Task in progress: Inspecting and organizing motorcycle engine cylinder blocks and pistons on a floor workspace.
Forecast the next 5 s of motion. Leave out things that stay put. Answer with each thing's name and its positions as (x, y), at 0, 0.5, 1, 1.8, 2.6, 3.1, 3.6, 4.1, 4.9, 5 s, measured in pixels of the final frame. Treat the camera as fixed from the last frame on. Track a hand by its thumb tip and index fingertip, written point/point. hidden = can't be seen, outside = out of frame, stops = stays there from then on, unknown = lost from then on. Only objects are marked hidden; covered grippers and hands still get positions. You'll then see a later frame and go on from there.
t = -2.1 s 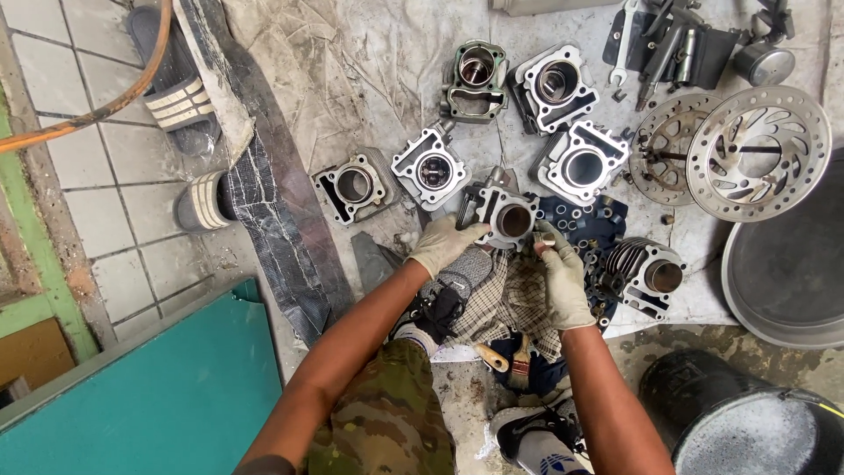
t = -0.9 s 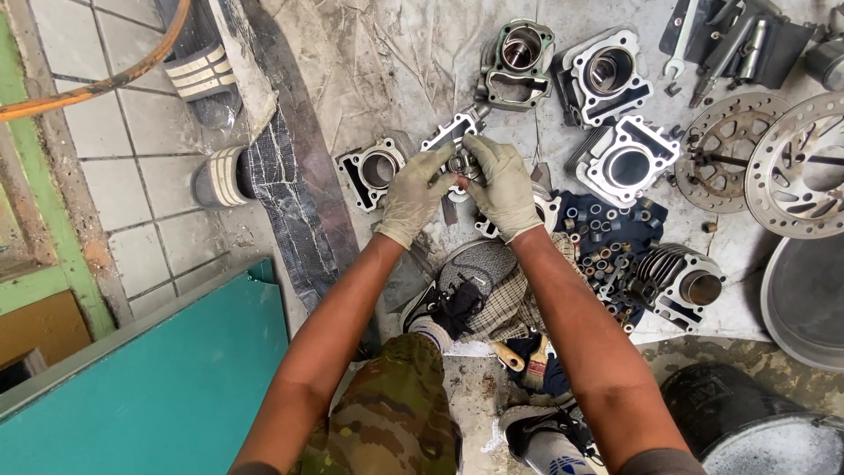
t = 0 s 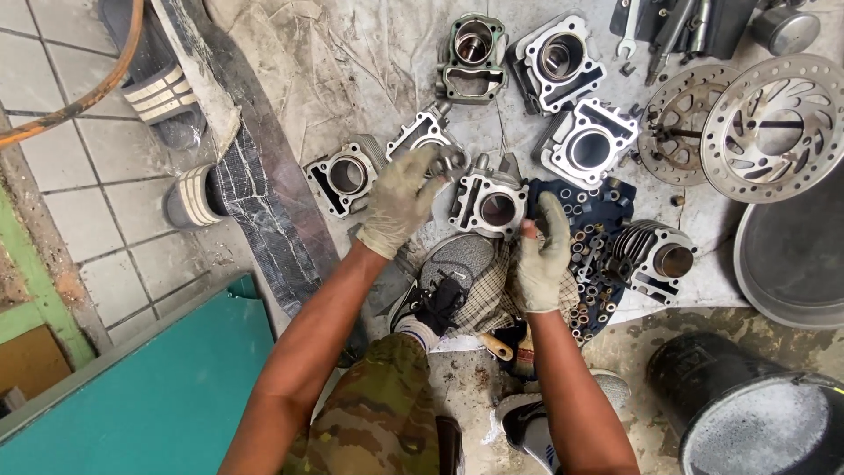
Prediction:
small metal piston: (446, 162) (500, 213) (496, 209) (341, 176) (347, 172) (345, 172) (343, 172) (347, 170) (509, 276) (516, 280)
gray finned cylinder block: (344, 177) (344, 177) (344, 177) (344, 177) (344, 177) (344, 177) (356, 173) (366, 174) (352, 175) (352, 175)
left hand: (444, 177)/(438, 151) (489, 223)/(494, 197) (481, 217)/(481, 193) (339, 191)/(324, 170) (351, 192)/(332, 151) (355, 194)/(329, 156) (355, 189)/(324, 155) (364, 184)/(341, 150) (498, 295)/(509, 233) (503, 298)/(514, 239)
right hand: (522, 218)/(540, 195) (502, 228)/(516, 205) (502, 228)/(519, 203) (500, 227)/(518, 201) (499, 222)/(518, 197) (498, 221)/(517, 195) (497, 219)/(514, 194) (511, 242)/(529, 212) (494, 299)/(506, 257) (497, 301)/(510, 261)

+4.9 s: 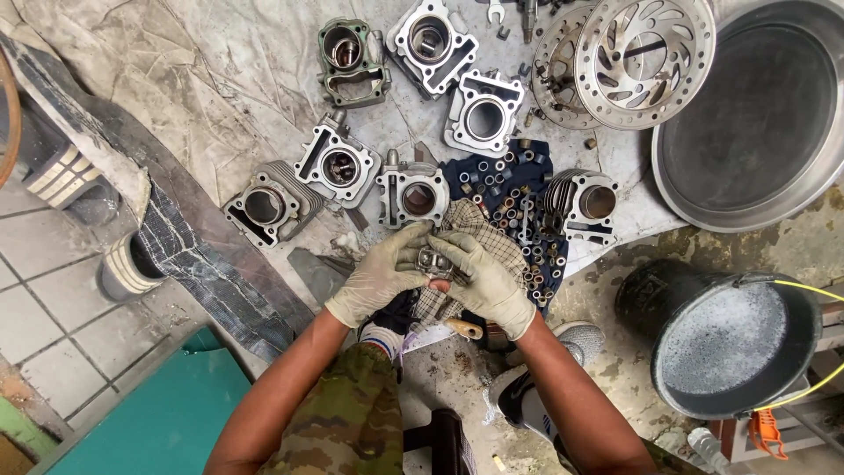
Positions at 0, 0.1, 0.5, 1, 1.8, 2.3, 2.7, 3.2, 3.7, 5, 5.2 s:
small metal piston: (437, 261) (444, 263) (576, 230) (607, 209) (601, 204) (603, 205) (599, 203) (597, 203) (594, 202) hidden hidden
black finned cylinder block: (583, 206) (583, 206) (583, 206) (583, 206) (583, 206) (583, 206) (583, 206) (583, 206) (581, 203) (618, 199) (593, 197)
left hand: (429, 282)/(427, 221) (435, 284)/(434, 225) (411, 285)/(408, 249) (331, 273)/(320, 244) stops
right hand: (431, 287)/(432, 244) (434, 288)/(437, 246) (546, 240)/(569, 209) (588, 222)/(607, 182) (585, 220)/(594, 177) (591, 214)/(606, 183) (596, 214)/(605, 196) (593, 220)/(592, 202) (559, 222)/(609, 174) (637, 185)/(653, 168) (586, 192)/(627, 167)

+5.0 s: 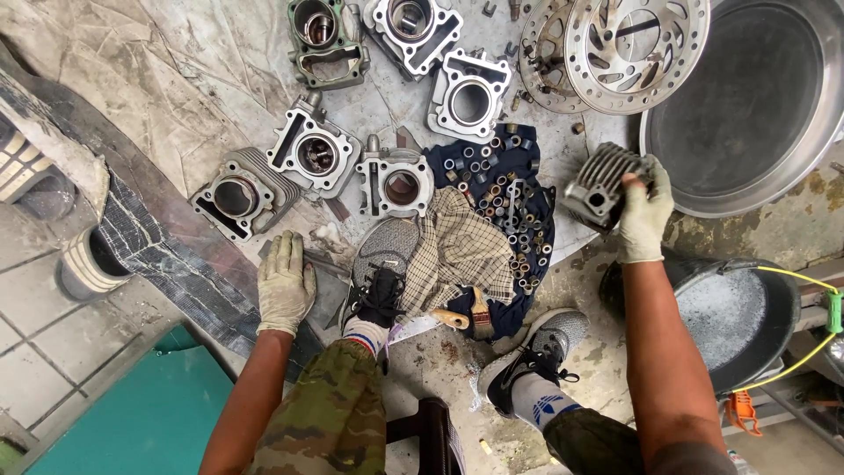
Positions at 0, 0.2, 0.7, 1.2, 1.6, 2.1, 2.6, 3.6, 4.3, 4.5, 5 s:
black finned cylinder block: (605, 186) (580, 184) (583, 184) (582, 183) (580, 183) (581, 180) (565, 157) stops
left hand: (310, 270)/(298, 236) (309, 271)/(297, 237) (310, 270)/(299, 237) (310, 270)/(299, 237) (310, 272)/(299, 237) (310, 271)/(298, 237) (312, 270)/(299, 238) (316, 257)/(299, 227) (335, 237)/(328, 218) (334, 235)/(327, 217) (278, 252)/(270, 245)
right hand: (625, 172)/(642, 154) (573, 178)/(615, 152) (592, 223)/(587, 183) (591, 217)/(580, 184) (584, 214)/(579, 186) (553, 183)/(627, 162) (543, 180)/(579, 131) (459, 293)/(449, 270) (433, 320)/(430, 297) (435, 330)/(431, 303) (458, 296)/(453, 274)

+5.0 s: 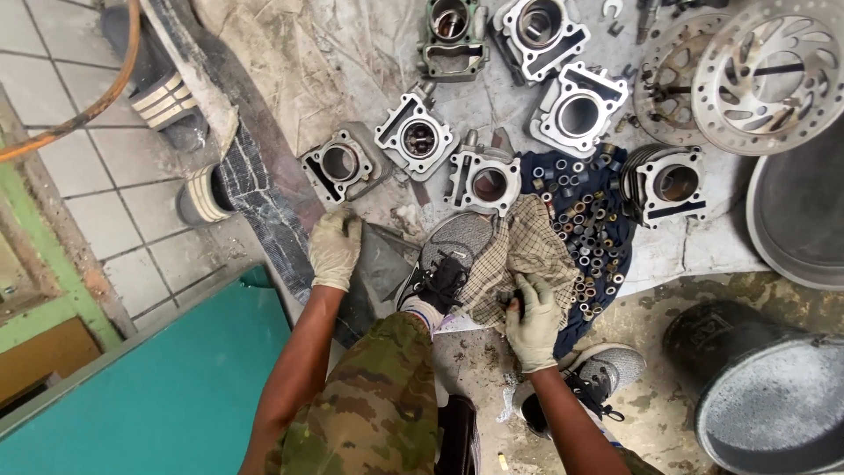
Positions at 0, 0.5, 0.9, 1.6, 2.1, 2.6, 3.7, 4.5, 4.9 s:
silver cylinder block with tensioner: (415, 135) (415, 135) (415, 135) (414, 136) (392, 154) (404, 123) (434, 130) stops
left hand: (360, 221)/(354, 214) (392, 235)/(388, 226) (410, 222)/(401, 199) (433, 175)/(399, 91) (345, 162)/(375, 142) (426, 159)/(387, 82) (371, 196)/(341, 120) (369, 194)/(319, 124) (334, 182)/(304, 132)
right hand: (516, 303)/(517, 280) (489, 295)/(483, 279) (477, 293)/(474, 280) (475, 298)/(470, 283) (478, 293)/(474, 279) (474, 300)/(468, 283) (480, 298)/(476, 284) (503, 294)/(498, 277) (504, 293)/(517, 252)

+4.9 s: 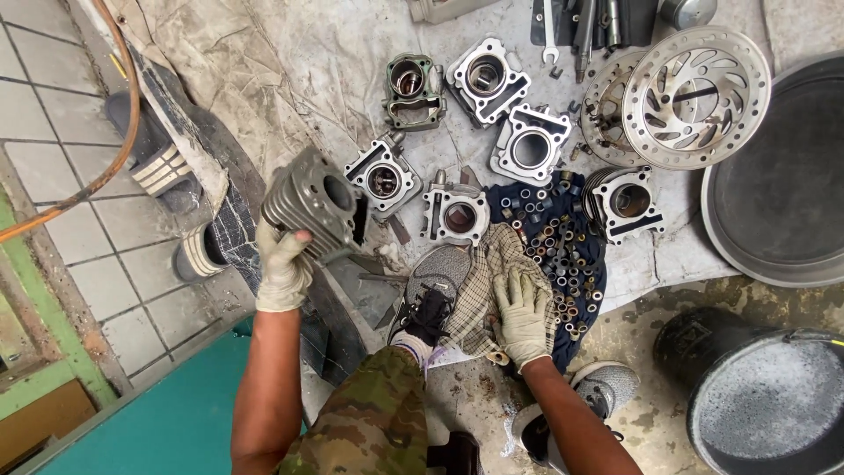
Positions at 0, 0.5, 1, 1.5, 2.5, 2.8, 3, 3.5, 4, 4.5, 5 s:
gray finned cylinder block: (315, 205) (380, 231) (382, 232) (319, 186) (333, 123) (320, 125) stops
greenish cylinder block: (413, 92) (413, 92) (413, 92) (413, 92) (413, 92) (413, 92) (413, 90) (394, 89) (410, 78) (474, 77) (474, 77)
left hand: (308, 228)/(280, 187) (292, 229)/(327, 190) (293, 226)/(335, 189) (296, 195)/(283, 171) (352, 142)/(314, 87) (416, 138)/(411, 106) (415, 131)/(416, 123) (369, 80)/(367, 73) (408, 80)/(403, 75) (489, 130)/(485, 68) (491, 111)/(490, 81)

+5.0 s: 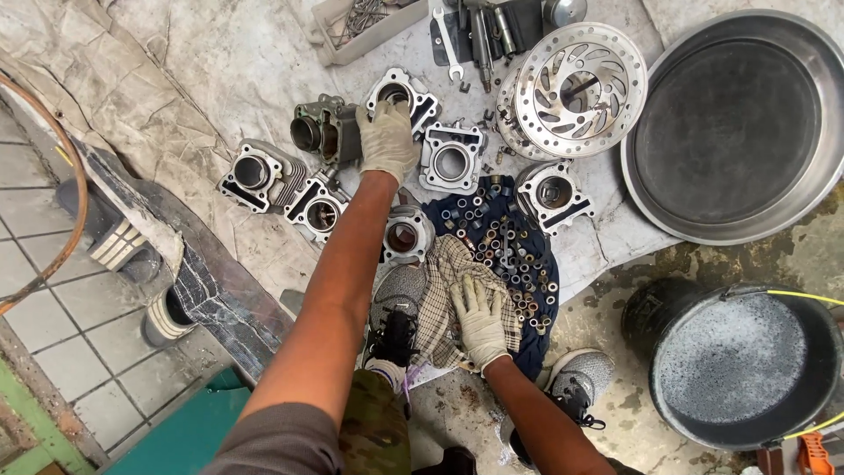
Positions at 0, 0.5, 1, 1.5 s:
large silver cylinder block: (401, 107) (391, 103) (396, 113) (422, 144)
left hand: (411, 135)/(403, 108) (363, 115)/(364, 105) (354, 124)/(360, 114) (395, 161)/(392, 130)

